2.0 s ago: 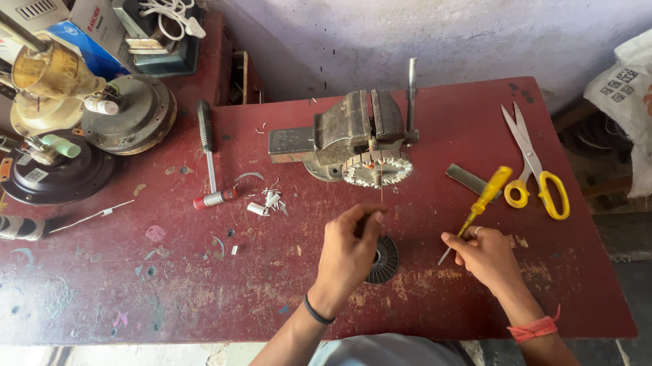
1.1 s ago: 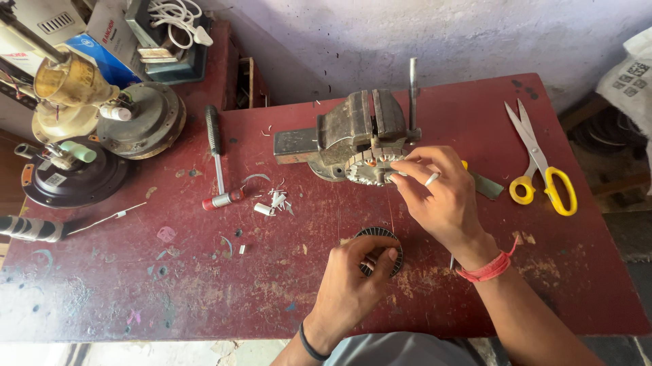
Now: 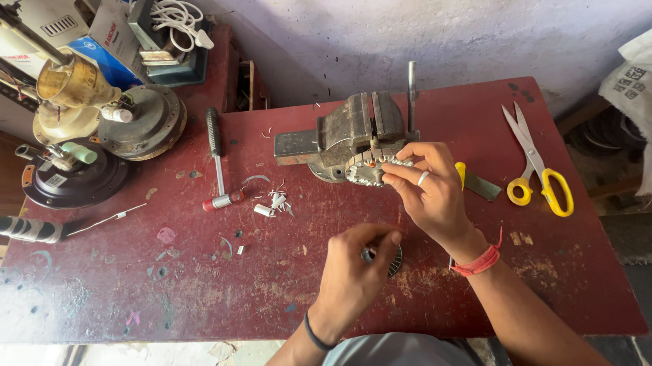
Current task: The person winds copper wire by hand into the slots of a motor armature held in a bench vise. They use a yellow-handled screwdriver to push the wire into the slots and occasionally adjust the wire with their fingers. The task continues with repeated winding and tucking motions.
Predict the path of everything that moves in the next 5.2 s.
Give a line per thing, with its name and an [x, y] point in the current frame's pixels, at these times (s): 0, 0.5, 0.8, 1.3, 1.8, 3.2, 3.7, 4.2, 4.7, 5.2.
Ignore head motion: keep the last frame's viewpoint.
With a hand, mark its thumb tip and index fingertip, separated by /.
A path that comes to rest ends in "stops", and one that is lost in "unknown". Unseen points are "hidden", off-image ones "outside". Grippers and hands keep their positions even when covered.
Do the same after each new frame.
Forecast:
thin copper wire: [398, 216] [387, 174] [387, 173] [386, 170] [388, 172] [381, 181] [381, 177] [380, 181] [381, 189] [382, 193]
left hand: [397, 237]/[397, 231] [386, 166]/[388, 180] [385, 163]/[386, 180] [383, 164]/[388, 184] [388, 173]/[386, 189] [378, 183]/[383, 201] [377, 175]/[384, 198] [373, 181]/[379, 204] [377, 193]/[381, 216] [381, 201]/[382, 224]
right hand: [386, 176]/[384, 164] [394, 168]/[399, 154] [395, 168]/[391, 148] [397, 165]/[385, 145] [392, 161]/[384, 150] [385, 166]/[379, 144] [383, 171]/[383, 147] [381, 168]/[375, 151] [391, 172]/[390, 147] [388, 167]/[384, 152]

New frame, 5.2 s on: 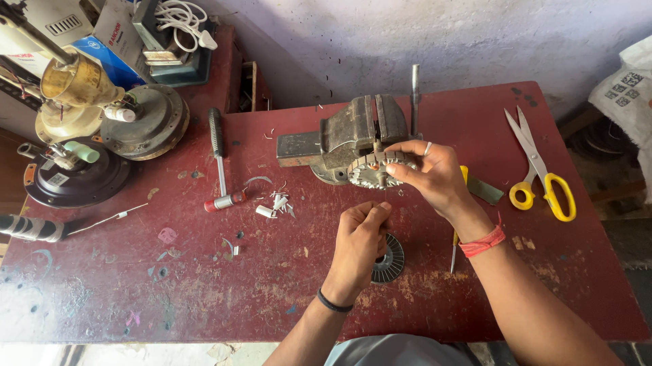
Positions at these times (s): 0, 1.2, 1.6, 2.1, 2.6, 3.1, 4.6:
thin copper wire: [385, 195] [386, 201] [386, 200] [385, 201] [384, 200] [386, 200] [384, 208]
left hand: [384, 203]/[385, 226] [388, 214]/[389, 236] [386, 215]/[387, 237] [385, 213]/[386, 236] [385, 213]/[386, 236] [387, 212]/[388, 234] [388, 228]/[388, 251]

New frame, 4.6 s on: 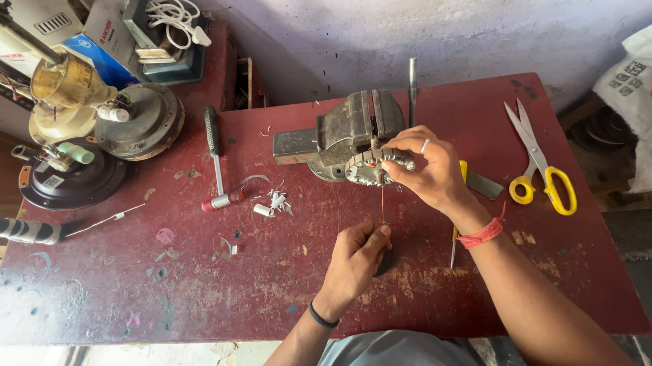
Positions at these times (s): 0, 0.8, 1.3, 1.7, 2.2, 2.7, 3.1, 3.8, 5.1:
black wire spool: [372, 252] [370, 246] [348, 230] [363, 243] [350, 232] stops
thin copper wire: [383, 206] [381, 201] [388, 200] [390, 201] [381, 210] [380, 223] [381, 240] [401, 233] [390, 205]
left hand: [386, 227]/[387, 249] [380, 280]/[370, 216] [340, 246]/[335, 186] [370, 268]/[349, 195] [367, 247]/[314, 198] [328, 212]/[327, 193] [375, 177]/[385, 179] [391, 277]/[408, 275] [363, 231]/[373, 216]
right hand: [386, 165]/[386, 147] [384, 227]/[380, 218] [392, 223]/[385, 224] [406, 214]/[395, 213] [384, 239]/[368, 241] [382, 272]/[370, 276] [387, 277]/[375, 275] [391, 181]/[387, 182] [396, 239]/[391, 239]

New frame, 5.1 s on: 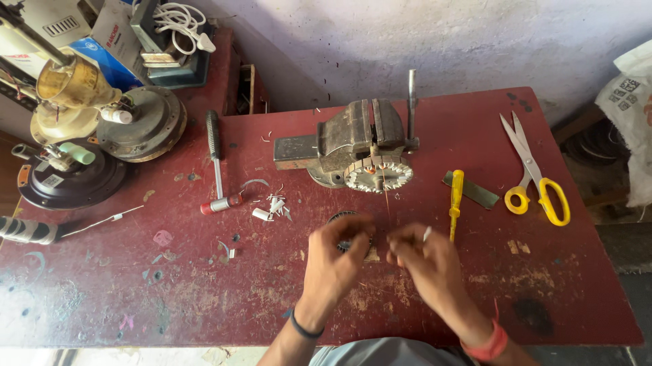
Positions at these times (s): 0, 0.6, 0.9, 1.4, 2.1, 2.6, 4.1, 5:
thin copper wire: [388, 211] [393, 214] [387, 204] [393, 223] [393, 199] [388, 179] [380, 198] [380, 205]
left hand: [361, 236]/[371, 221] [389, 257]/[406, 255] [377, 271]/[393, 268] [383, 207]/[390, 204] [392, 206]/[393, 208] [381, 168]/[390, 187] [376, 212]/[392, 205] [373, 224]/[390, 221]
right hand: [394, 245]/[389, 245] [406, 214]/[396, 211] [387, 217]/[383, 214] [406, 258]/[402, 253] [389, 182]/[390, 173] [396, 176]/[397, 154] [387, 174]/[380, 155] [385, 174]/[387, 160]

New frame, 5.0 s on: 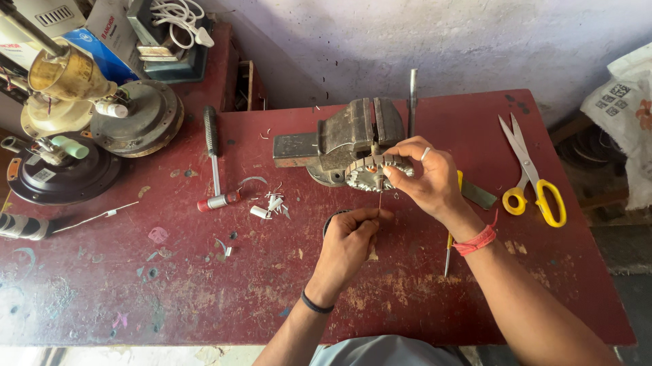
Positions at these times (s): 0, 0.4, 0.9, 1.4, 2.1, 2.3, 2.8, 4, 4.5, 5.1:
thin copper wire: [380, 202] [376, 208] [377, 211] [377, 211] [383, 219] [383, 223] [381, 212] [397, 217] [387, 179] [387, 177]
left hand: [373, 222]/[390, 218] [368, 233]/[383, 229] [368, 242]/[382, 239] [366, 243]/[382, 242] [370, 266]/[388, 256] [372, 277]/[389, 269] [353, 221]/[357, 217] [400, 248]/[399, 254] [382, 180]/[381, 202] [386, 182]/[382, 203]
right hand: [386, 171]/[388, 157] [390, 172]/[385, 156] [390, 173]/[385, 158] [388, 171]/[385, 157] [387, 170]/[388, 153] [417, 163]/[417, 160] [386, 235]/[385, 231] [388, 181]/[388, 175] [389, 171]/[398, 153] [387, 170]/[385, 147]

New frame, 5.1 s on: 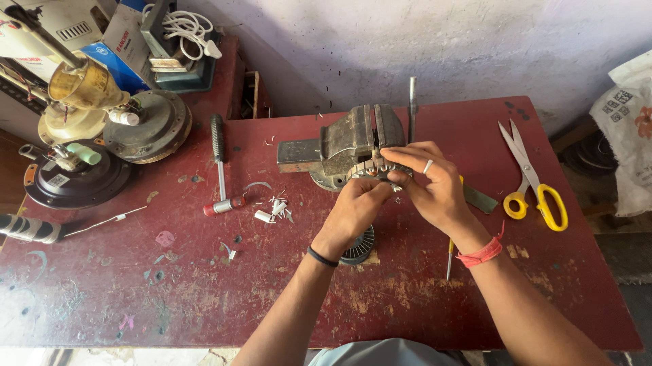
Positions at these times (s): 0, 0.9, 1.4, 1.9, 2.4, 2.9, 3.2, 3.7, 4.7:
yellow-handled screwdriver: [454, 224] [454, 224] [454, 224] [454, 224] [454, 224] [452, 220] [478, 208] [492, 149] [432, 148]
thin copper wire: [388, 182] [383, 206] [380, 212] [379, 214] [380, 224] hidden hidden hidden hidden
left hand: [387, 187]/[383, 208] [383, 222]/[371, 245] [377, 229]/[372, 254] [377, 238]/[372, 261] [383, 261]/[375, 281] [381, 185]/[365, 140] [382, 178]/[376, 148] [388, 183]/[373, 176] [384, 188]/[379, 187]
right hand: [388, 175]/[386, 153] [387, 179]/[382, 162] [392, 175]/[387, 160] [387, 176]/[386, 163] [440, 190]/[445, 175] [444, 247]/[454, 247] [476, 229]/[472, 226] [427, 162]/[441, 155] [394, 162]/[402, 155]

